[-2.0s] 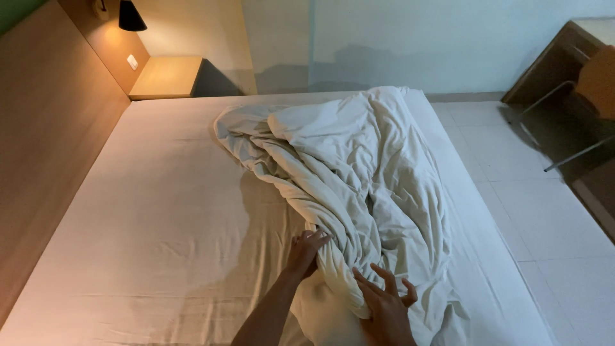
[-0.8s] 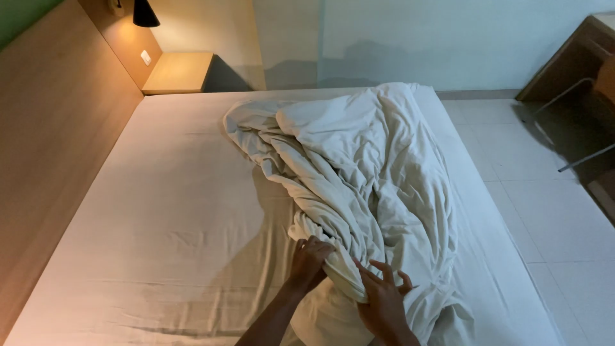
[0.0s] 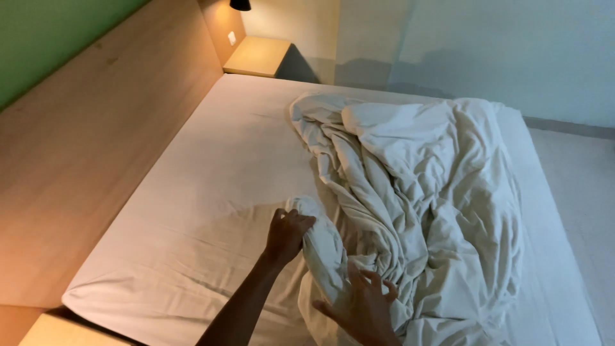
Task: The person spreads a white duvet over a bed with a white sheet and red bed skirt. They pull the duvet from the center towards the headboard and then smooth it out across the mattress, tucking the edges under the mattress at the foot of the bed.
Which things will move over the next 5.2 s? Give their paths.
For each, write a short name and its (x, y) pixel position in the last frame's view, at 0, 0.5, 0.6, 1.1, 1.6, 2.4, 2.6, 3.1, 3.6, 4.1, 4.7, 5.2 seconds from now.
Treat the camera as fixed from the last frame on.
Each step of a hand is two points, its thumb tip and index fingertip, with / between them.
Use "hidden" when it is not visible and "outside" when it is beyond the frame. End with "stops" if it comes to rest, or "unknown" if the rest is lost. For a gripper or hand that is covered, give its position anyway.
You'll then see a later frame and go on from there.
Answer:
white duvet: (413, 202) (402, 205) (398, 202) (337, 208) (338, 202) (355, 210) (357, 209) (366, 206) (356, 208) (350, 204) (335, 204) (320, 204)
left hand: (305, 229)/(312, 220) (246, 242)/(251, 226) (225, 243)/(233, 227) (144, 267)/(151, 243) (180, 276)/(175, 241) (210, 264)/(214, 250) (211, 269)/(214, 250) (210, 265)/(208, 244) (207, 251)/(217, 233) (201, 272)/(207, 246) (157, 260)/(166, 241) (154, 303)/(170, 283)
right hand: (318, 309)/(350, 262) (262, 273)/(278, 240) (251, 284)/(271, 244) (188, 285)/(200, 239) (211, 276)/(200, 246) (184, 313)/(206, 257) (223, 280)/(228, 244) (246, 306)/(232, 264) (206, 307)/(234, 247) (237, 289)/(221, 246) (215, 326)/(222, 269) (210, 293)/(199, 246)

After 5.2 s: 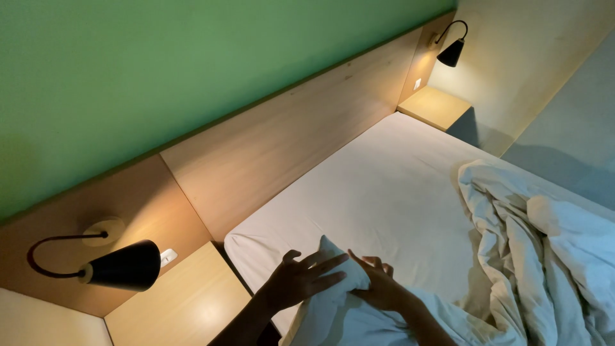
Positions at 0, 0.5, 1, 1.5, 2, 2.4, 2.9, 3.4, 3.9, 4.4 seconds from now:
white duvet: (519, 279) (512, 282) (518, 297) (499, 283) (487, 285) (489, 288) (482, 277) (486, 262) (470, 231) (440, 215)
left hand: (321, 283)/(343, 274) (321, 299)/(344, 253) (307, 272)/(312, 270) (257, 283)/(266, 265) (322, 306)/(320, 262) (303, 299)/(311, 269) (295, 303)/(299, 285) (338, 273)/(332, 249) (308, 249)/(314, 237) (274, 245)/(281, 229)
right hand: (348, 298)/(350, 251) (338, 290)/(336, 257) (334, 306)/(340, 267) (382, 303)/(372, 276) (321, 297)/(315, 270) (330, 295)/(322, 273) (342, 289)/(337, 273) (341, 269)/(335, 253) (339, 258)/(334, 236) (333, 251)/(331, 240)

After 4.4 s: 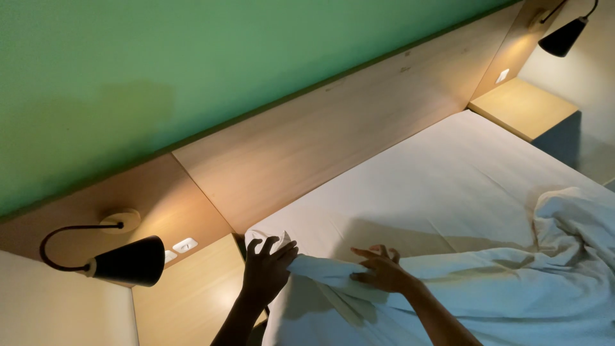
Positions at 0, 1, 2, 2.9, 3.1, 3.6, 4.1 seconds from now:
white duvet: (504, 284) (494, 286) (519, 291) (553, 319) (551, 312) (521, 300) (481, 266)
left hand: (284, 269)/(295, 253) (316, 254)/(323, 239) (339, 264)/(348, 255) (382, 301)/(390, 281) (382, 306)/(391, 286) (370, 298)/(383, 280) (329, 237)/(337, 218)
right hand: (354, 284)/(355, 268) (338, 258)/(340, 244) (384, 288)/(371, 271) (404, 300)/(402, 278) (409, 306)/(407, 277) (409, 295)/(401, 275) (384, 237)/(390, 213)

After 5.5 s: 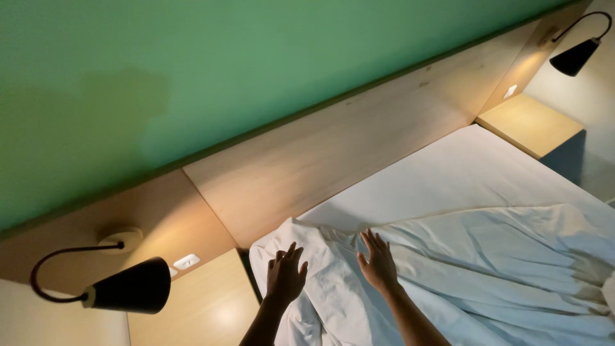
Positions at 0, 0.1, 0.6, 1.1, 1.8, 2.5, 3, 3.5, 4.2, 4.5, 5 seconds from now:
left hand: (305, 265)/(300, 248) (304, 274)/(298, 255) (302, 313)/(294, 287) outside/(300, 344) outside outside outside outside outside outside unknown
right hand: (360, 254)/(364, 233) (362, 258)/(367, 235) (367, 289)/(371, 258) (389, 343)/(393, 306) outside outside outside outside outside outside unknown

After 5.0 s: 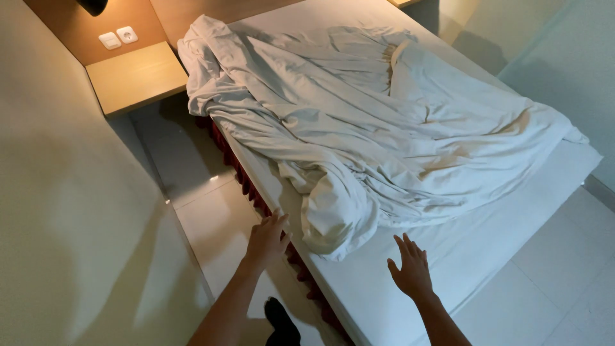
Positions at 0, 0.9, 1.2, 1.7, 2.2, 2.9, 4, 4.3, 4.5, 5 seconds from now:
white duvet: (365, 125) (365, 125) (365, 125) (351, 137) (356, 129) (349, 118) (364, 120) stops
left hand: (290, 234)/(285, 214) (294, 242)/(291, 223) (301, 222)/(302, 204) (314, 210)/(315, 191) (318, 211)/(322, 189) (354, 196)/(364, 184) (391, 219)/(418, 203) (383, 211)/(405, 193) (362, 207)/(384, 188) (333, 207)/(345, 177)
right hand: (390, 262)/(396, 237) (359, 261)/(367, 238) (333, 232)/(354, 212) (334, 216)/(354, 202) (360, 221)/(361, 198) (357, 223)/(381, 200) (426, 229)/(439, 204) (392, 225)/(426, 204) (388, 225)/(403, 195) (336, 209)/(344, 175)

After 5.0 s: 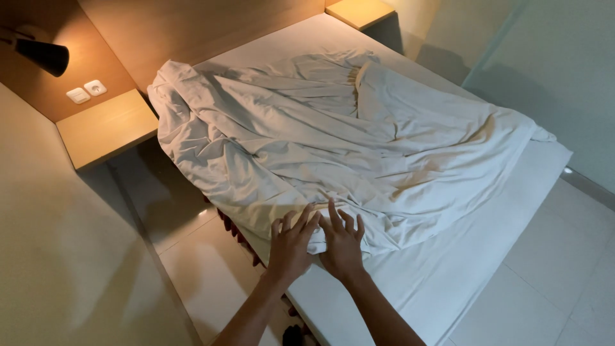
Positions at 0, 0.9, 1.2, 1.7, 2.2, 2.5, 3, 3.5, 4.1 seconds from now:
white duvet: (332, 149) (332, 144) (332, 145) (336, 147) (327, 145) (331, 145) (328, 151) (328, 158) (340, 169)
left hand: (308, 250)/(317, 214) (274, 231)/(287, 206) (256, 236)/(269, 211) (289, 254)/(295, 216) (286, 242)/(295, 226) (288, 250)/(300, 228) (285, 239)/(289, 218) (358, 289)/(349, 244) (360, 300)/(370, 285)
right hand: (312, 251)/(317, 211) (329, 242)/(329, 210) (329, 244)/(319, 217) (312, 248)/(299, 225) (314, 264)/(335, 215) (337, 248)/(345, 208) (376, 253)/(368, 229) (371, 275)/(364, 245) (399, 285)/(391, 258)

